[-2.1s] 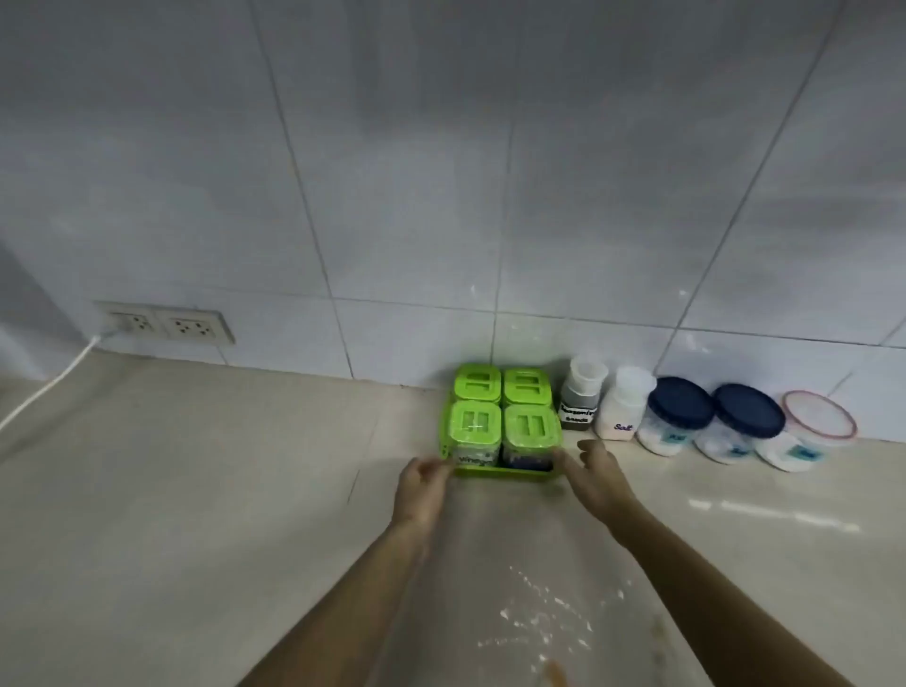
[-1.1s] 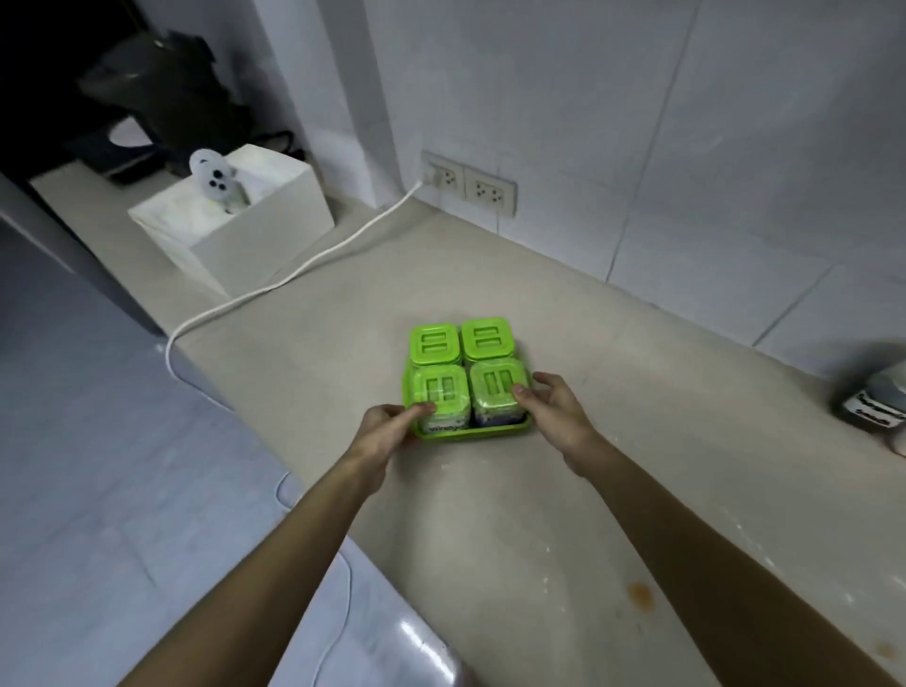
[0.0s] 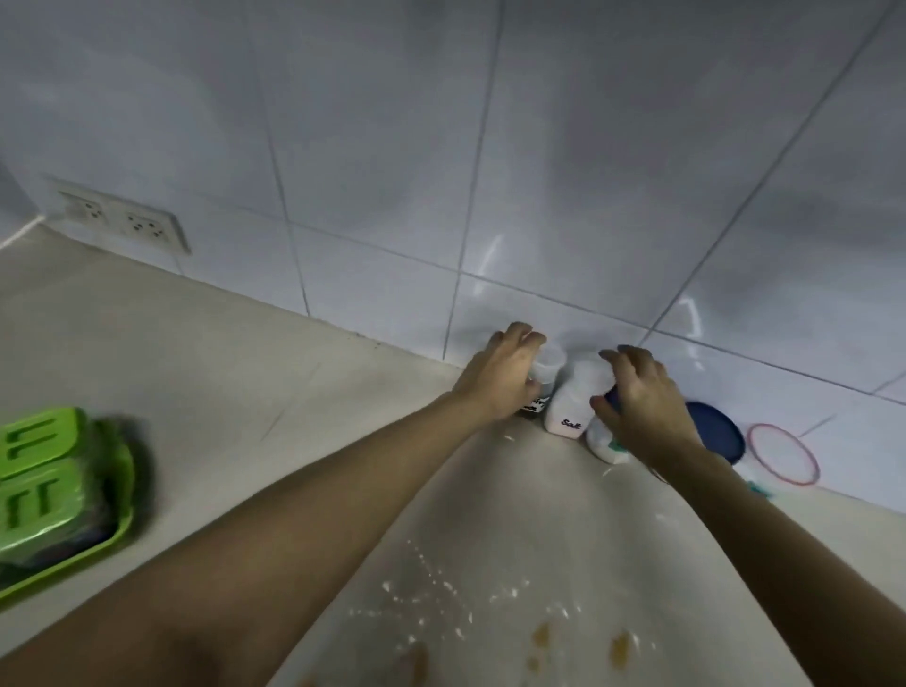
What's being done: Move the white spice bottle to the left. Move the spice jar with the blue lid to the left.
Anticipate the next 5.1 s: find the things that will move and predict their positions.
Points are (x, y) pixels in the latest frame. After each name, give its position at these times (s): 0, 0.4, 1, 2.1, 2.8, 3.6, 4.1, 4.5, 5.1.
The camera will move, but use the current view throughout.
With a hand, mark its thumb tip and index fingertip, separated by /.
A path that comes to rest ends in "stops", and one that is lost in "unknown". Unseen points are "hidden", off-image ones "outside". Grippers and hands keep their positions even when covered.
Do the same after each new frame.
white-capped bottle of dark spice: (542, 378) (535, 383) (241, 392) (126, 386) stops
white salt bottle: (576, 398) (569, 399) (341, 390) hidden (214, 377) stops
spice jar with blue lid: (609, 436) (609, 436) (609, 436) (609, 436) (664, 426) (341, 420) (113, 451) (130, 441) (168, 458)
spice jar with blue lid: (712, 436) (712, 436) (712, 436) (712, 436) (692, 442) (476, 402) (254, 447) (272, 425) (256, 430)
left hand: (532, 382)/(538, 342) (539, 376)/(539, 341) (223, 384)/(217, 341) (221, 334)/(231, 332) (657, 441)/(642, 386) (350, 429)/(327, 382) (155, 466)/(141, 421) (171, 459)/(156, 420) (459, 563)/(464, 542)
right hand: (599, 403)/(605, 360) (570, 392)/(585, 357) (305, 377)/(319, 333) (327, 412)/(327, 365) (690, 463)/(698, 415) (448, 428)/(463, 350) (210, 481)/(235, 412) (224, 453)/(247, 381) (617, 593)/(626, 566)

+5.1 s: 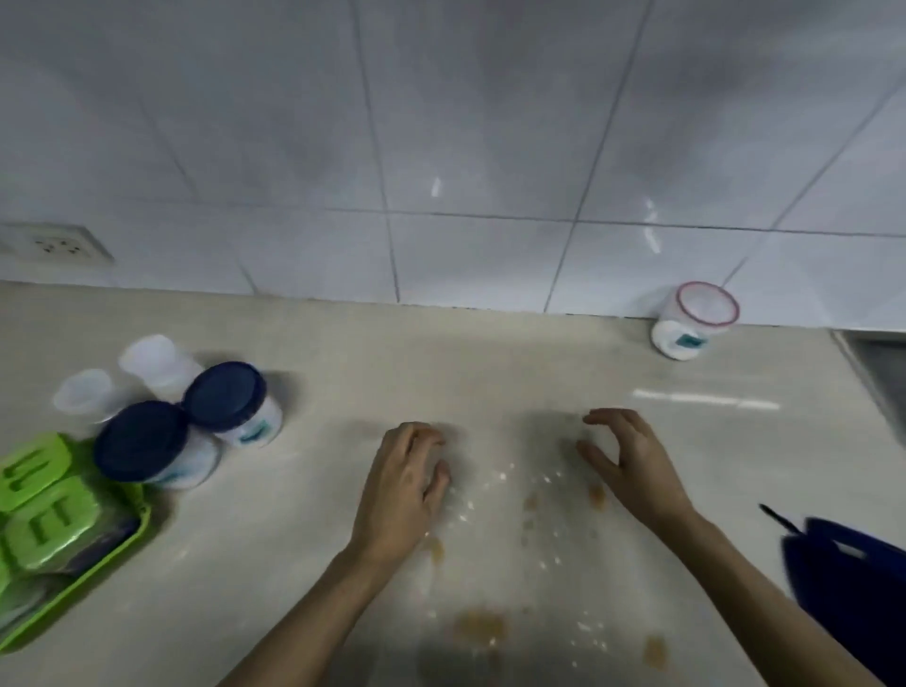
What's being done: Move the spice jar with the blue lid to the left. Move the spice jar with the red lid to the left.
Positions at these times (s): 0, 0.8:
spice jar with red-rimmed lid: (694, 320) (669, 323)
left hand: (442, 463)/(445, 447) (626, 409)/(593, 361)
right hand: (582, 452)/(587, 430) (674, 335)/(707, 292)

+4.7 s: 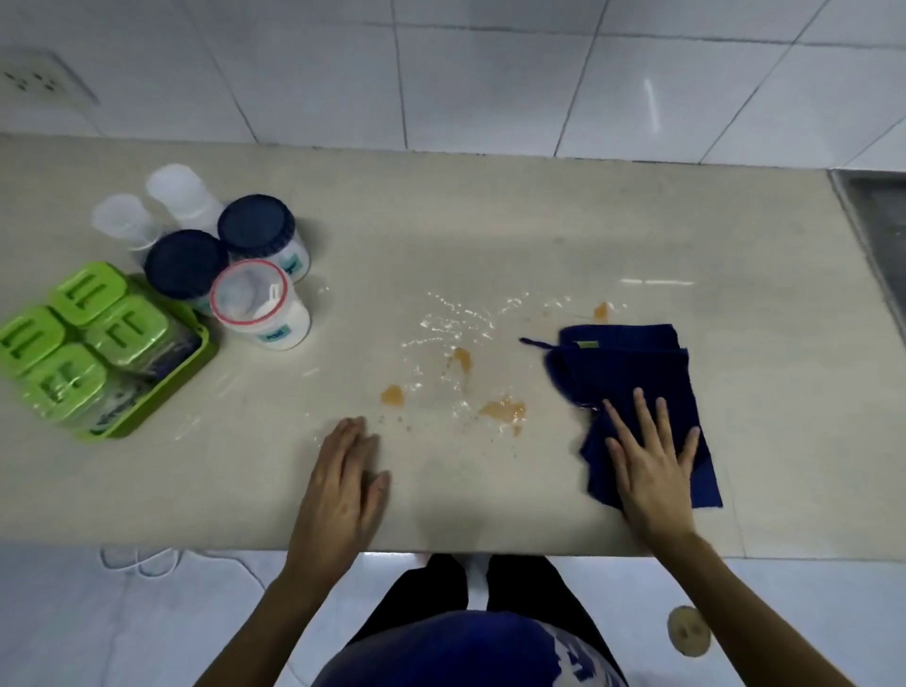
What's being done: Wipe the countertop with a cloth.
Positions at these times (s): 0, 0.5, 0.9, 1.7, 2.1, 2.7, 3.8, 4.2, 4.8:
dark blue cloth: (637, 411) (393, 409) (368, 410) (368, 401) (370, 400) (463, 350) (433, 346) (592, 330) (678, 350)
left hand: (381, 472)/(372, 439) (276, 478)/(260, 455) (247, 451)/(228, 431) (242, 454)/(215, 425) (238, 452)/(216, 427) (233, 453)/(216, 429) (370, 426)/(357, 392) stops
right hand: (613, 436)/(610, 403) (373, 457)/(362, 419) (381, 453)/(399, 380) (366, 447)/(347, 406) (373, 447)/(343, 408) (443, 372)/(444, 337) (423, 379)/(415, 343) (535, 333)/(552, 305) (625, 353)/(636, 331)

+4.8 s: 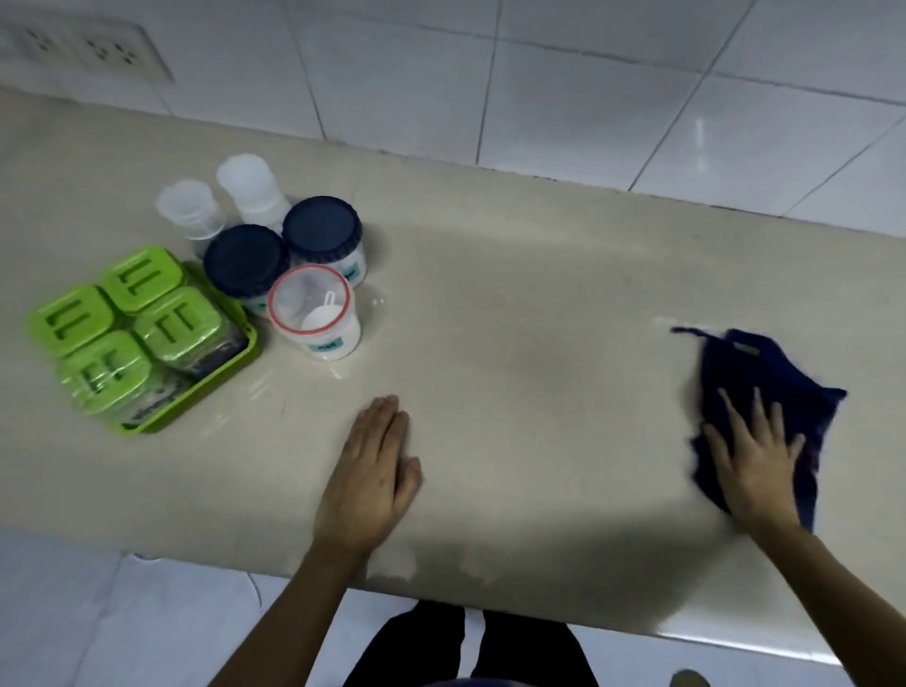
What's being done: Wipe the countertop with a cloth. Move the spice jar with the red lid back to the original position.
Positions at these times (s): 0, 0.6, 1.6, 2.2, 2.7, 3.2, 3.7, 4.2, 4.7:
dark blue cloth: (764, 422) (540, 348) (528, 352) (654, 416) (623, 442) (757, 490) (829, 518) (814, 472) (814, 472)
left hand: (411, 458)/(403, 419) (412, 459)/(402, 416) (415, 459)/(404, 417) (433, 462)/(416, 420) (611, 487)/(583, 433) (739, 528)/(720, 477) (664, 513)/(641, 465) (375, 440)/(357, 410) (328, 422)/(304, 393)
right hand: (698, 415)/(704, 389) (523, 365)/(517, 328) (503, 372)/(507, 337) (613, 436)/(625, 398) (655, 494)/(654, 450) (834, 549)/(833, 501) (860, 566)/(877, 510) (453, 439)/(447, 402) (284, 339)/(320, 276)

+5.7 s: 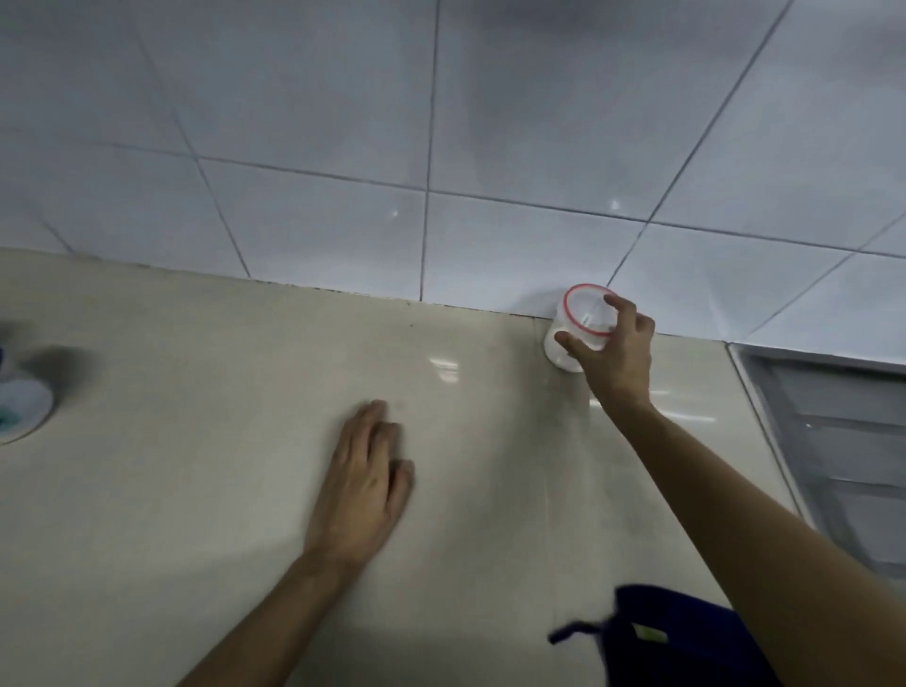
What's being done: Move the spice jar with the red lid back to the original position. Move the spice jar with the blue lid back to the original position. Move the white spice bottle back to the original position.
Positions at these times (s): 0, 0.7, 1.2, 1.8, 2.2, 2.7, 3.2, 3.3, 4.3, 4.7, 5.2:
white-capped bottle of dark spice: outside outside outside outside outside outside outside outside (134, 349) (340, 302) (369, 280)
white salt bottle: outside outside outside outside outside outside outside outside (258, 319) (392, 289) (403, 286)
spice jar with blue lid: outside outside outside (127, 422) (408, 326) (467, 299) (428, 309) stops
spice jar with blue lid: (20, 405) (20, 405) outside (347, 372) (479, 328) (518, 310) stops
left hand: (404, 460)/(394, 431) (110, 547)/(133, 523) outside (151, 454)/(119, 381) (432, 339)/(398, 289) (486, 308)/(451, 265) (52, 461)/(72, 432) outside (105, 330)/(118, 277) (330, 285)/(339, 247) (364, 263)/(364, 226)
right hand: (560, 336)/(608, 298) (308, 500)/(324, 472) outside (293, 405)/(337, 337) (462, 343)/(501, 305) (515, 328)/(541, 291) (238, 442)/(228, 412) (127, 425)/(122, 389) (228, 309)/(230, 266) (379, 279)/(384, 239) (396, 275)/(399, 237)

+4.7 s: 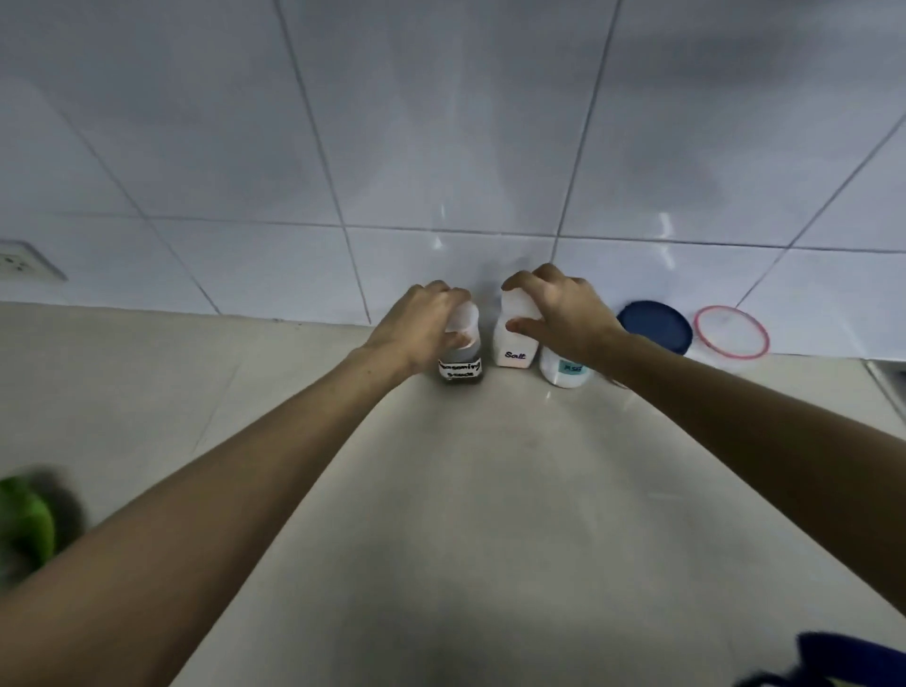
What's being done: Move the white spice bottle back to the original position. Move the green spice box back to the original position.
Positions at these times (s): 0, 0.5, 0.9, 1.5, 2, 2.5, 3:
green spice box set on tray: (23, 521) (23, 521) (23, 521) (23, 521) (48, 542) (336, 403) (409, 369)
white-capped bottle of dark spice: (460, 344) (479, 319) (476, 320) (500, 323) stops
left hand: (468, 333)/(470, 296) (492, 309)/(488, 273) (465, 314)/(462, 285) outside outside (221, 432)/(222, 421) (330, 377)/(339, 377)
right hand: (513, 325)/(513, 285) (526, 319)/(524, 281) (515, 317)/(518, 281) (55, 593)/(98, 552) outside/(72, 502) (317, 415)/(332, 417) (411, 370)/(425, 381)

